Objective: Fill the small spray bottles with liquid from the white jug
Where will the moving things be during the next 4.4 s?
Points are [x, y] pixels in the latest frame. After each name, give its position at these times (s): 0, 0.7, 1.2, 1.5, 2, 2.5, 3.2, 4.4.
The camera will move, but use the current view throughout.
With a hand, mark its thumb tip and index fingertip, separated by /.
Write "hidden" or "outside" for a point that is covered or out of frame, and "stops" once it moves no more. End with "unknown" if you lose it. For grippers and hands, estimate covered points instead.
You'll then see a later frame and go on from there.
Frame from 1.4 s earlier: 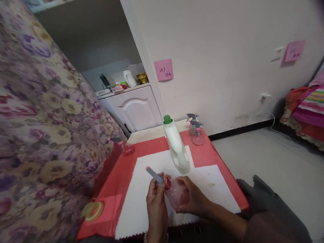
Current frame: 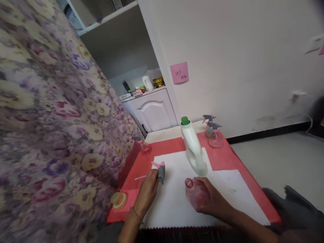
clear pink spray bottle body: [197, 194] [198, 197] [186, 191] [181, 188] [175, 185] [176, 185] [177, 186] [165, 183]
grey and pink trigger spray head: [160, 173] [154, 180] [153, 179] [152, 178] [150, 180] stops
white jug with green spout: [193, 147] [193, 147] [193, 147] [193, 147] [193, 147] [193, 148] [195, 146] [210, 184]
left hand: [160, 178]/[162, 177] [148, 185]/[153, 182] [144, 186]/[147, 177] [145, 189]/[149, 180] [162, 190]/[161, 179] [177, 192]/[171, 174] [175, 192]/[171, 176] [167, 190]/[162, 175]
right hand: [199, 211]/[195, 181] [199, 212]/[195, 183] [184, 204]/[185, 178] unknown

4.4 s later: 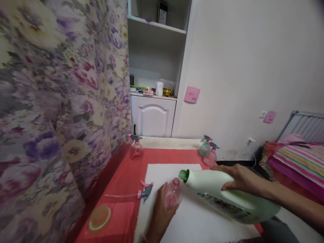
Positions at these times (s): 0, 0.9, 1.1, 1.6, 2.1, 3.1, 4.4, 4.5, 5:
white jug with green spout: [228, 194] [225, 186] [225, 185] [225, 182] [224, 181] [225, 179] stops
right hand: [224, 189]/[214, 172] [220, 184]/[207, 168] [220, 183]/[207, 167] [220, 183]/[207, 167] stops

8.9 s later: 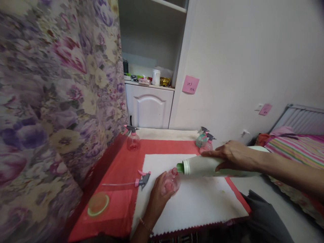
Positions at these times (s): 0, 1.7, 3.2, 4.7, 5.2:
clear pink spray bottle body: [171, 182] [170, 184] [177, 185] [193, 194] [193, 193]
grey and pink trigger spray head: [143, 180] [143, 180] [144, 179] [206, 153] [200, 167]
white jug with green spout: [221, 165] [192, 147] stops
left hand: [171, 190]/[167, 173] [171, 192]/[164, 175] [136, 188]/[141, 181] [215, 163]/[204, 153] [207, 174]/[200, 166]
right hand: [215, 169]/[202, 154] [198, 148]/[202, 138] [177, 199]/[177, 173] [194, 207]/[195, 181] [193, 208]/[194, 180]

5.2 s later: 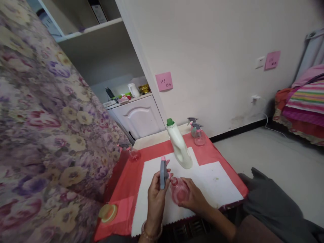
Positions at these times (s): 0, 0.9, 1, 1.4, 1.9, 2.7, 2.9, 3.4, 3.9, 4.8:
grey and pink trigger spray head: [164, 173] [171, 174] [172, 174] [172, 175] [173, 177] [175, 175] [174, 175] stops
left hand: [169, 178]/[166, 171] [176, 181]/[175, 173] [176, 182]/[175, 175] [177, 183]/[177, 175] [177, 185]/[177, 180] [179, 190]/[174, 177] [179, 190]/[174, 177] [165, 181]/[169, 178] [172, 175]/[173, 178] [172, 175]/[173, 180]
right hand: [180, 205]/[180, 179] [180, 206]/[181, 179] [180, 206]/[181, 179] [181, 205]/[181, 180] [183, 192]/[180, 177] [176, 185]/[174, 184] [176, 185]/[174, 186] [175, 185]/[173, 183] [174, 185]/[176, 183] [173, 184]/[175, 180]

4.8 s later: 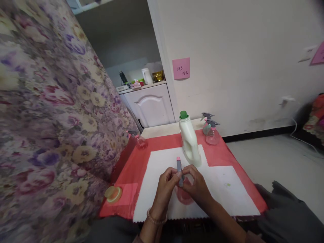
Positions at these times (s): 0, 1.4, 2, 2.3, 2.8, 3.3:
left hand: [181, 173]/[181, 178] [182, 173]/[182, 176] [182, 174]/[182, 177] [182, 175]/[182, 178] [172, 174]/[177, 174] [173, 186]/[181, 186]
right hand: [180, 181]/[183, 178] [182, 183]/[181, 178] [181, 183]/[179, 177] [180, 184]/[179, 177] [182, 194]/[186, 174] [193, 195]/[191, 177]

